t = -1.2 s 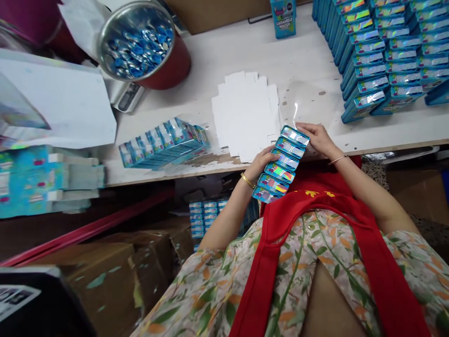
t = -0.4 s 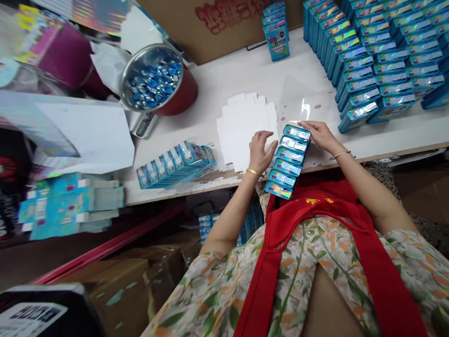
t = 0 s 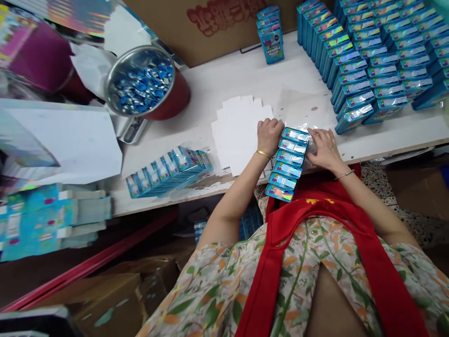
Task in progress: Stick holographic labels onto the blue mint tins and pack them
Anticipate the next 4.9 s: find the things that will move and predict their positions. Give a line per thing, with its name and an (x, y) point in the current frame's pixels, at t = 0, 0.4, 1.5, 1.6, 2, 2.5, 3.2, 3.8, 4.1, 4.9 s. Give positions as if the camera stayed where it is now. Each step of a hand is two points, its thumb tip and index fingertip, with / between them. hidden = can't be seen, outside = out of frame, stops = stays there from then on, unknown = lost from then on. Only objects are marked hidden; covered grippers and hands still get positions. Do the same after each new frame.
row of blue mint tins: (288, 164) (289, 164) (292, 164) (291, 165) (291, 165) (292, 166) (288, 172) (286, 173) (286, 171) (293, 165)
clear plastic bag: (299, 110) (301, 107) (303, 100) (300, 101) (293, 110) (297, 111) (307, 118) (307, 121) (301, 121) (292, 117)
left hand: (282, 127)/(283, 131) (281, 126)/(281, 130) (283, 128)/(283, 133) (282, 129)/(282, 134) (280, 139)/(282, 139) (283, 142)/(280, 148) (281, 145)/(280, 151) (281, 150)/(280, 155) (274, 144)/(273, 153) (276, 153)/(275, 161)
right hand: (308, 150)/(308, 130) (313, 135)/(313, 139) (314, 136)/(313, 143) (314, 138)/(313, 145) (311, 147)/(313, 151) (312, 154)/(313, 157) (311, 160)/(312, 164) (310, 164)/(311, 167) (307, 157)/(307, 160) (309, 154)/(308, 155)

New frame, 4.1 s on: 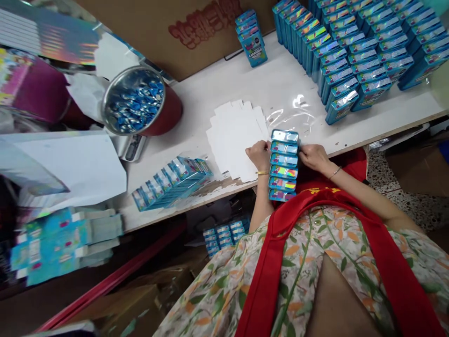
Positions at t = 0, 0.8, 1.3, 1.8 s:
row of blue mint tins: (283, 166) (289, 159) (288, 161) (291, 158)
clear plastic bag: (291, 114) (281, 112) (279, 133) (287, 158)
left hand: (268, 141)/(268, 149) (271, 149)/(271, 158) (278, 178)/(276, 186) (300, 196)/(297, 198)
right hand: (301, 150)/(302, 153) (303, 146)/(303, 148) (313, 168)/(317, 173) (324, 178)/(334, 183)

